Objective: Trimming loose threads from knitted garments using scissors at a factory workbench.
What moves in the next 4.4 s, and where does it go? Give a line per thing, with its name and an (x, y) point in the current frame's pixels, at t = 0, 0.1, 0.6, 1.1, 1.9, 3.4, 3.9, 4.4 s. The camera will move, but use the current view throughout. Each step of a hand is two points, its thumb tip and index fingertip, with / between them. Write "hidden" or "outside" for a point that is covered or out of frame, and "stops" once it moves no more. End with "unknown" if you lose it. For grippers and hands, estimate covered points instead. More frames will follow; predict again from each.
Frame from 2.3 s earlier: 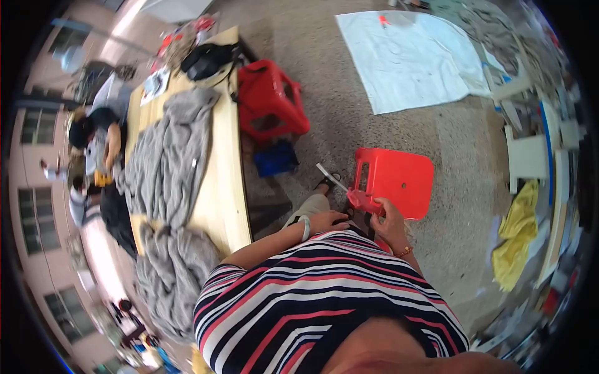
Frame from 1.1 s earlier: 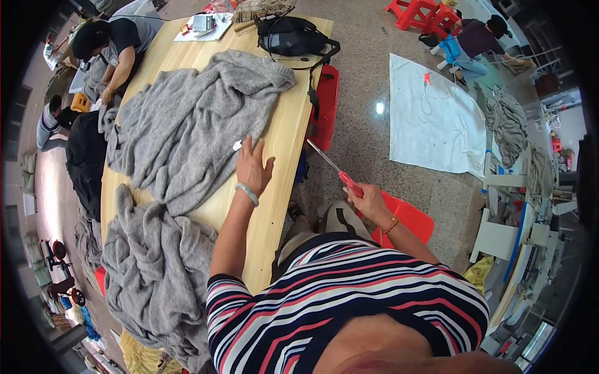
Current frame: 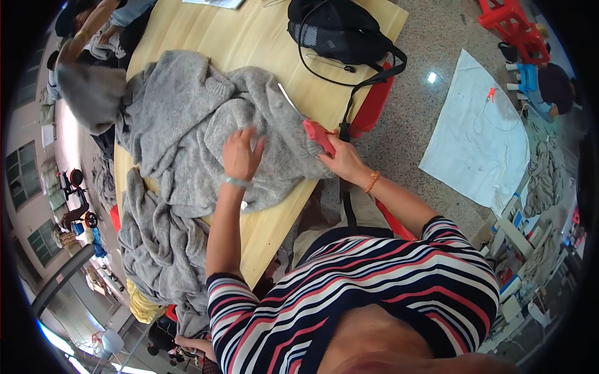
red air blow gun with metal nozzle: (318, 136) (332, 141) (364, 178) (353, 188) (346, 171) (385, 192) (364, 177) (285, 190)
gray knitted sweater: (223, 140) (235, 155) (235, 155) (246, 164) (247, 162) (235, 167) (165, 228) (229, 220)
left hand: (264, 140)/(254, 126) (287, 124)/(275, 100) (321, 142)/(314, 124) (309, 168)/(294, 140) (307, 172)/(300, 141) (324, 172)/(322, 149) (121, 272)/(114, 246) (200, 291)/(194, 291)
right hand: (321, 157)/(323, 138) (331, 163)/(333, 143) (364, 188)/(374, 184) (361, 199)/(363, 193) (350, 183)/(356, 175) (383, 202)/(389, 193) (357, 187)/(363, 183) (283, 202)/(290, 196)

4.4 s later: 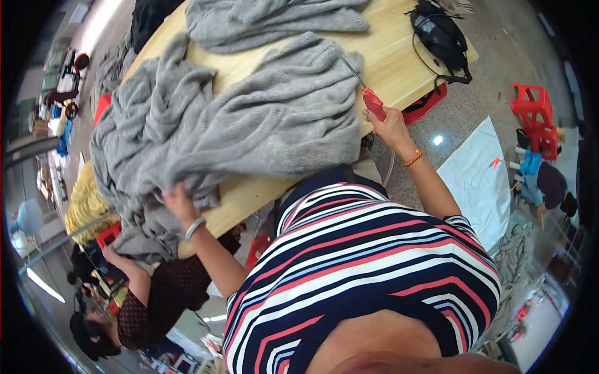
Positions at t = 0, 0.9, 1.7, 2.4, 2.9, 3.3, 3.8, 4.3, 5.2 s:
red air blow gun with metal nozzle: (373, 104) (391, 137) (396, 148) (386, 152) (378, 162) (368, 162) (376, 144) (369, 112) (415, 112)
gray knitted sweater: (271, 122) (291, 111) (290, 111) (293, 111) (293, 112) (285, 110) (279, 113) (158, 122) (181, 134)
gray knitted sweater: (271, 19) (271, 19) (271, 19) (271, 19) (271, 19) (271, 19) (271, 19) (271, 19) (292, 5)
left hand: (183, 188)/(173, 185) (351, 133)/(351, 113) (340, 128)/(339, 111) (320, 125)/(325, 124) (317, 124)/(317, 123) (316, 125)/(316, 124) (295, 150)/(273, 124) (85, 170)/(75, 170) (300, 11)/(293, 3)
right hand: (368, 112)/(369, 114) (396, 150)/(398, 137) (397, 161)/(402, 153) (389, 164)/(392, 153) (384, 174)/(388, 165) (375, 177)/(379, 170) (379, 154)/(382, 144) (371, 123)/(376, 116) (414, 118)/(416, 113)

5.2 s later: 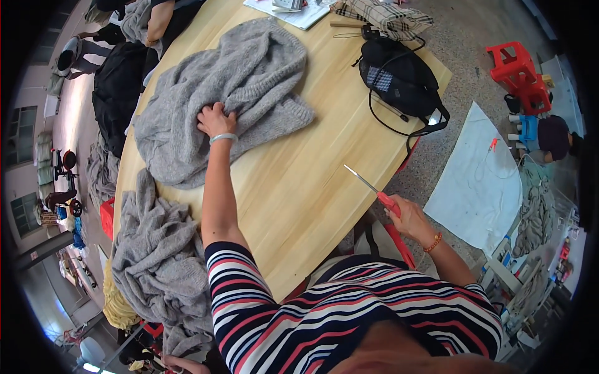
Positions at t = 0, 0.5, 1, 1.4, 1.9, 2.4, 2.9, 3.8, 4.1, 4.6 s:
red air blow gun with metal nozzle: (387, 202) (378, 216) (352, 256) (377, 251) (364, 239) (328, 230) (323, 231) (361, 223) (358, 220) (343, 233)
gray knitted sweater: (225, 101) (237, 178) (239, 196) (237, 219) (237, 219) (237, 219) (237, 219) (257, 208) (260, 224) (251, 208)
left hand: (233, 115)/(222, 108) (301, 198)/(306, 192) (299, 194)/(303, 188) (328, 247)/(330, 238) (298, 213)/(276, 207) (307, 215)/(298, 203) (308, 215)/(299, 203) (335, 210)/(326, 194) (337, 219)/(335, 204) (291, 219)/(285, 209)
right hand: (387, 212)/(389, 203) (384, 229)/(384, 217) (359, 265)/(364, 256) (378, 260)/(380, 250) (369, 248)/(370, 237) (339, 239)/(344, 231) (334, 240)/(340, 232) (368, 233)/(373, 223) (365, 229)/(370, 222) (352, 242)/(355, 233)

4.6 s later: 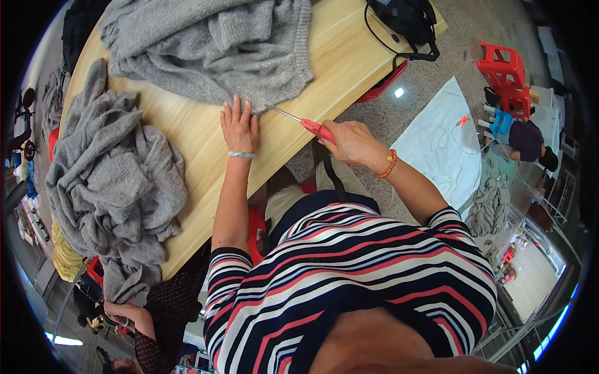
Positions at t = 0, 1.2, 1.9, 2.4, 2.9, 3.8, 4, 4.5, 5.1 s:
red air blow gun with metal nozzle: (316, 129) (279, 70) (292, 35) (248, 71) (249, 37) (215, 79) (204, 52) (229, 92) (251, 133)
gray knitted sweater: (220, 61) (156, 159) (162, 139) (144, 204) (119, 199) (162, 163) (128, 177) (128, 182) (125, 190)
gray knitted sweater: (173, 23) (201, 31) (200, 25) (178, 53) stops
left hand: (253, 115)/(249, 101) (130, 303)/(124, 302) (172, 190)/(175, 175) (129, 296)/(110, 272) (69, 276)/(56, 266) (196, 131)/(193, 131) (177, 155)/(173, 148) (129, 173)/(126, 162) (129, 146)/(125, 143)
right hand: (326, 141)/(330, 132) (289, 81)/(292, 72) (298, 47)/(302, 35) (248, 97)/(248, 96) (251, 57)/(251, 54) (221, 92)/(221, 89) (198, 72)/(196, 72) (229, 114)/(224, 105) (254, 148)/(241, 132)

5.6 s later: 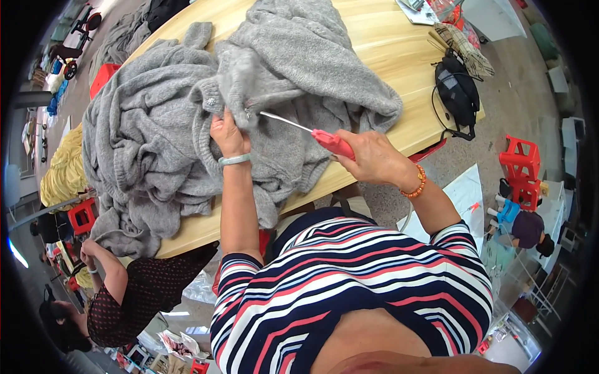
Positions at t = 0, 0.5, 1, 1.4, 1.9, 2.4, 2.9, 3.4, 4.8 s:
red air blow gun with metal nozzle: (331, 143) (324, 145) (315, 134) (308, 130) (298, 128) (287, 128) (300, 131) (335, 135) (407, 130)
gray knitted sweater: (248, 126) (248, 122) (239, 117) (233, 114) (221, 113) (216, 115) (218, 114) (233, 124) (222, 118)
left hand: (227, 105)/(227, 98) (221, 103)/(233, 94) (234, 97)/(235, 97) (239, 106)/(237, 104) (226, 105)/(222, 101) (231, 108)/(228, 106) (230, 111)/(228, 108) (220, 168)/(217, 172) (176, 73)/(150, 58)
right hand: (340, 154)/(340, 139) (332, 157)/(333, 145) (321, 148)/(325, 135) (314, 143)/(316, 131) (303, 140)/(304, 128) (294, 137)/(301, 131) (305, 144)/(308, 133) (338, 146)/(339, 134) (403, 137)/(412, 120)

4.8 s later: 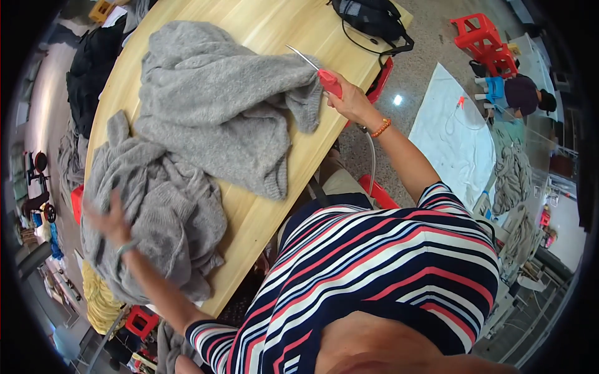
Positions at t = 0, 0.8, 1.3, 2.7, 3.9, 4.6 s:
red air blow gun with metal nozzle: (329, 83) (354, 92) (338, 100) (314, 130) (271, 121) (265, 114)
gray knitted sweater: (223, 103) (223, 103) (218, 113) (219, 122) (210, 115) (208, 109)
left hand: (113, 189)/(88, 194) (249, 236)/(239, 232) (206, 120)/(198, 123) (227, 126)/(224, 126) (218, 122)/(213, 119) (198, 102)/(197, 103)
right hand: (330, 93)/(329, 71) (356, 99)/(349, 82) (339, 110)/(332, 90) (325, 136)/(308, 122) (284, 128)/(274, 113) (274, 122)/(262, 107)

